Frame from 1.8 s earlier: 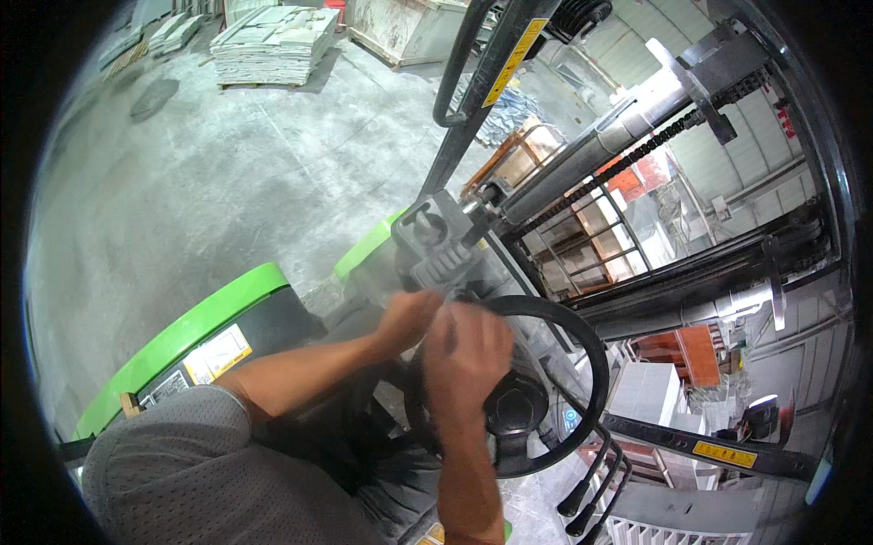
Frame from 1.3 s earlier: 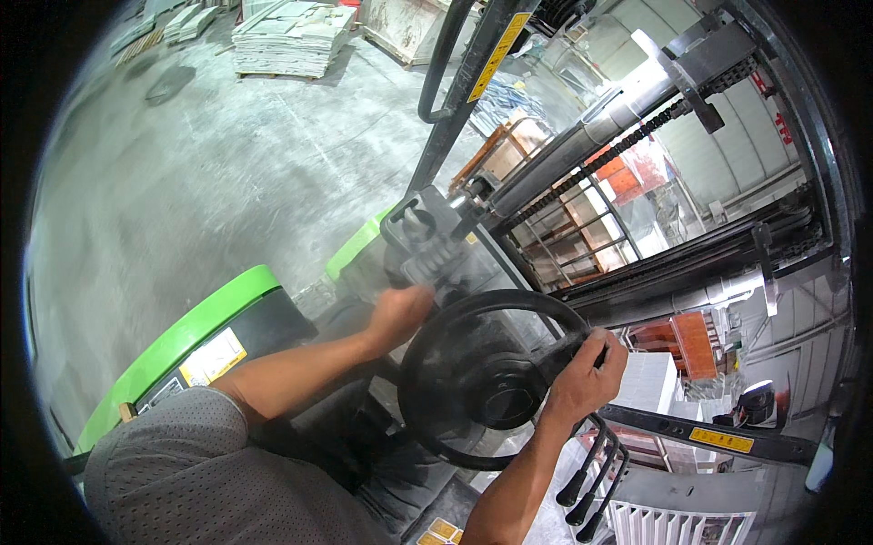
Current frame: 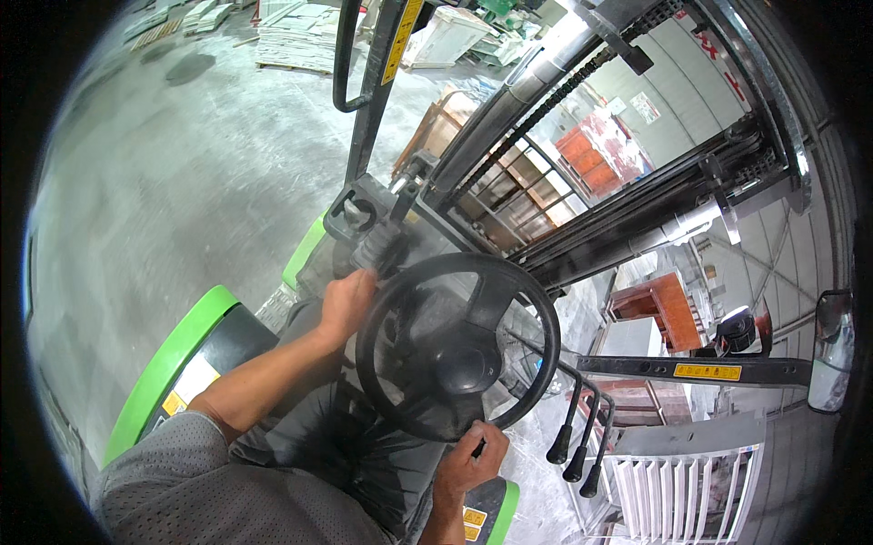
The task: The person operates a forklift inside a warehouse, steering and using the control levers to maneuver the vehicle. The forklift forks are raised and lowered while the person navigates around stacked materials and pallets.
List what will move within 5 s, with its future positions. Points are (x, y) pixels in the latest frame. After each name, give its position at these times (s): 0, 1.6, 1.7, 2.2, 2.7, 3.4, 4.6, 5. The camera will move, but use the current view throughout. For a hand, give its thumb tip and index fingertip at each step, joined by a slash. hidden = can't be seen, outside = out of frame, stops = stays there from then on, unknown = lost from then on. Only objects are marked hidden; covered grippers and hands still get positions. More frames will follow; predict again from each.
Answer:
black steering wheel: (458, 349) (463, 358) (463, 359) (461, 372) (468, 381) (441, 388) (438, 401) (454, 394)
left hand: (370, 276)/(369, 285) (370, 282)/(370, 295) (368, 284)/(369, 298) (365, 296)/(365, 306) (381, 302)/(378, 313) (351, 298)/(344, 307) (356, 276)/(355, 287) (377, 289)/(370, 299)
right hand: (478, 429)/(476, 426) (504, 433)/(498, 432) (510, 431)/(505, 431) (577, 332)/(576, 331) (369, 373)/(372, 366) (553, 394)/(558, 387) (342, 323)/(346, 314) (495, 460)/(496, 452)

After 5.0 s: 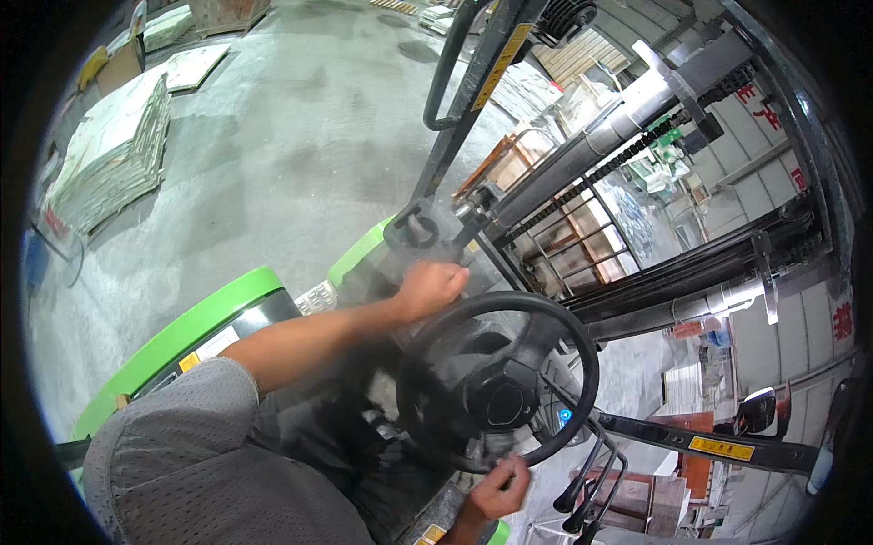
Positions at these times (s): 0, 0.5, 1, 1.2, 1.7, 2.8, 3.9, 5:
black steering wheel: (498, 386) (502, 379) (513, 384) (514, 378) (517, 379) (535, 395) (534, 421) (532, 407)
left hand: (466, 272)/(453, 281) (459, 266)/(446, 273) (468, 270)/(454, 280) (460, 264)/(448, 276) (457, 272)/(444, 284) (471, 274)/(460, 283) (496, 304)/(483, 310) (480, 289)/(467, 298)
right hand: (512, 460)/(514, 454) (587, 415)/(590, 407) (435, 424)/(436, 417) (410, 364)/(419, 356) (459, 304)/(470, 294) (610, 394)/(609, 385) (589, 452)/(585, 446) (578, 441)/(576, 433)

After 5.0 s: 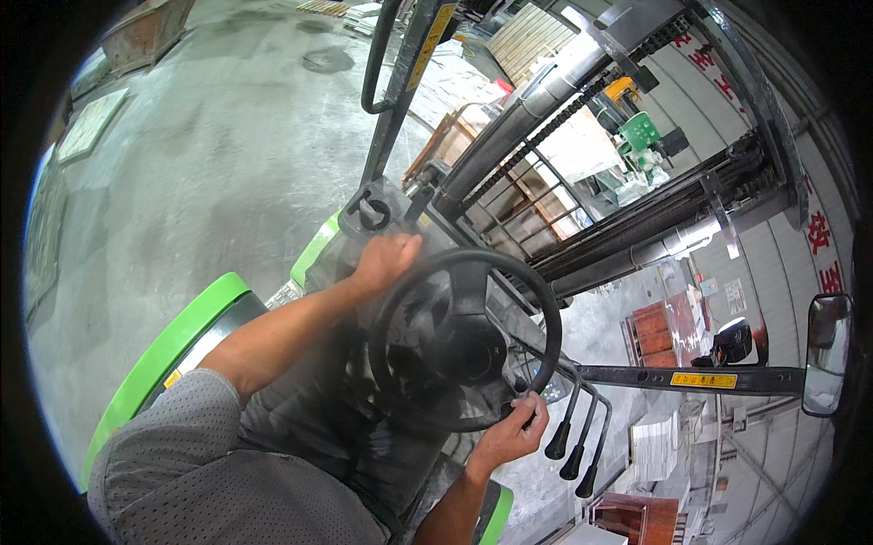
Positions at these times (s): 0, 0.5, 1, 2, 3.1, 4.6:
black-knobbed control lever: (558, 441) (560, 440) (588, 415) (567, 429) stops
black-knobbed control lever: (572, 463) (572, 463) (572, 463) (572, 463) (609, 422) (612, 424)
left hand: (418, 240)/(407, 254) (403, 246)/(390, 262) (389, 247)/(386, 264) (387, 239)/(382, 257) (383, 229)/(379, 250) (390, 240)/(386, 253)
right hand: (534, 401)/(532, 394) (561, 438)/(569, 435) (593, 414)/(591, 414) (559, 431)/(570, 429) (609, 418)/(605, 424) (618, 417)/(613, 426)

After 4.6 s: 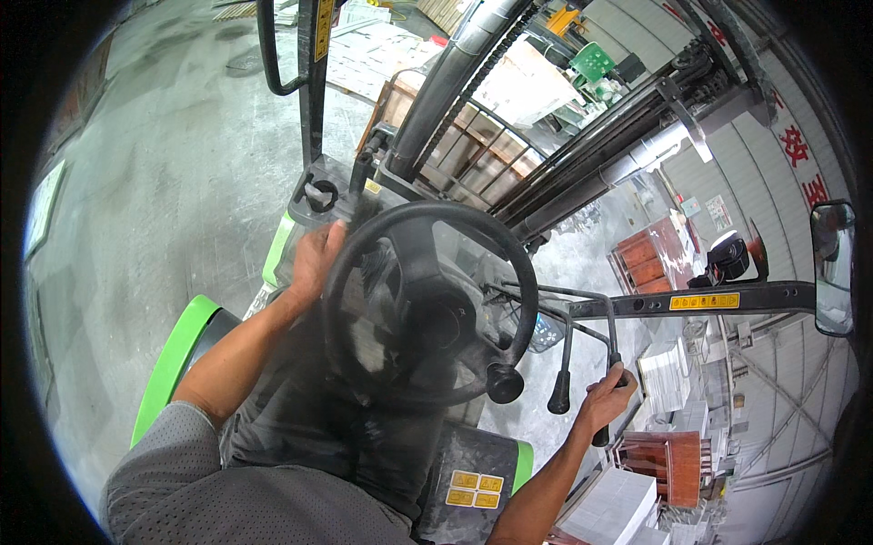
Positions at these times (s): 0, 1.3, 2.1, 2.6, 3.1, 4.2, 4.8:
black steering wheel: (430, 307) (430, 307) (424, 307) (425, 311) (488, 323) (395, 356) (341, 343)
black-knobbed control lever: (617, 373) (573, 397) (579, 421) stops
left hand: (339, 225)/(340, 239) (316, 221)/(326, 241) (325, 244)/(331, 262) (326, 248)/(334, 267) (399, 259)/(398, 269) (288, 282)/(295, 295) (247, 261)/(258, 284)
right hand: (622, 362)/(619, 371) (567, 394)/(581, 397) (490, 375)/(504, 362) (505, 380)/(511, 377) (546, 366)/(555, 368) (508, 391)/(511, 384) (270, 225)/(274, 220)

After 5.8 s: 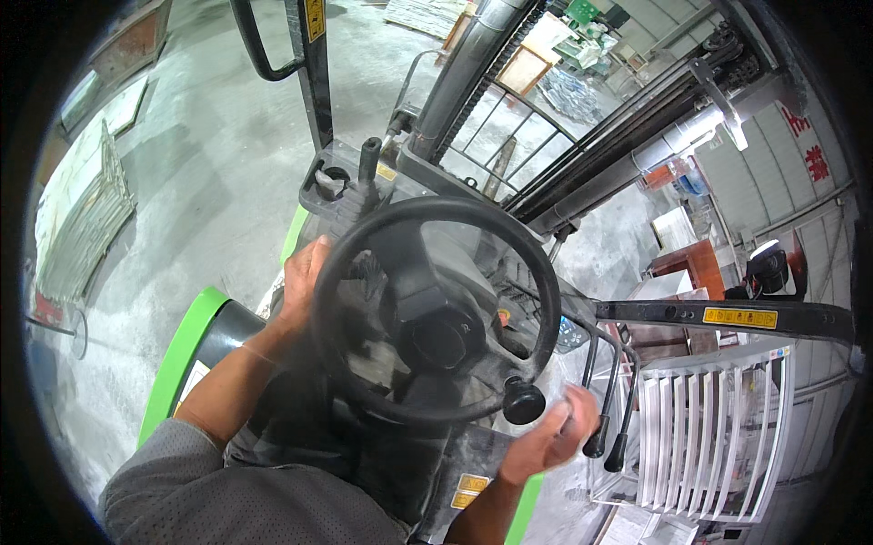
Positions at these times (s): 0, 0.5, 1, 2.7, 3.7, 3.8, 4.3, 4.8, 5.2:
black steering wheel: (436, 313) (436, 313) (401, 347) (497, 313) stops
black-knobbed control lever: (570, 422) (527, 462) (607, 394) stops
black-knobbed control lever: (596, 437) (596, 437) (596, 437) (596, 437) (596, 437) (596, 437) (596, 437) (621, 404) (660, 366)
left hand: (321, 239)/(331, 264) (285, 256)/(294, 281) (281, 274)/(294, 294) (439, 352)/(442, 353) (433, 365)/(429, 355) (432, 365)/(428, 356) (455, 362)/(451, 351) stops
right hand: (565, 405)/(574, 389) (517, 464)/(530, 450) (459, 470)/(480, 448) (462, 349)/(467, 350) (455, 352)/(462, 349) (459, 357)/(466, 354) (508, 390)/(516, 383) (621, 405)/(626, 401) (665, 357)/(671, 360)

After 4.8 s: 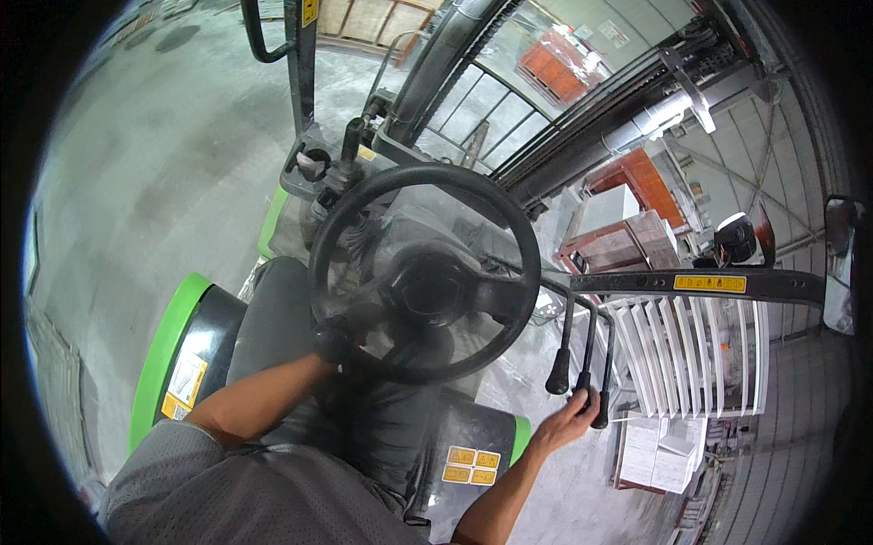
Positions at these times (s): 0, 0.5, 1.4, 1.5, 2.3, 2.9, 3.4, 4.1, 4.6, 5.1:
black steering wheel: (427, 277) (427, 277) (441, 278) (445, 272) (464, 231) (466, 233) (478, 187) (495, 150) (511, 138) (521, 120)
black-knobbed control lever: (582, 392) (637, 336) (588, 386) stops
left hand: (378, 344)/(376, 332) (381, 344)/(378, 332) (377, 354)/(374, 342) (376, 347)/(375, 336) (396, 264)/(405, 270) (408, 274)/(401, 282) (433, 232)/(425, 240) (443, 207)/(445, 207) (461, 185)/(462, 179) (469, 168)/(466, 164)
right hand: (586, 396)/(594, 391) (644, 329)/(652, 334) (319, 329)/(329, 308) (335, 317)/(340, 301) (410, 250)/(415, 243) (572, 186)/(571, 183) (584, 145)/(585, 146) (584, 114)/(584, 115) (579, 124)/(580, 124) (538, 104)/(541, 102)

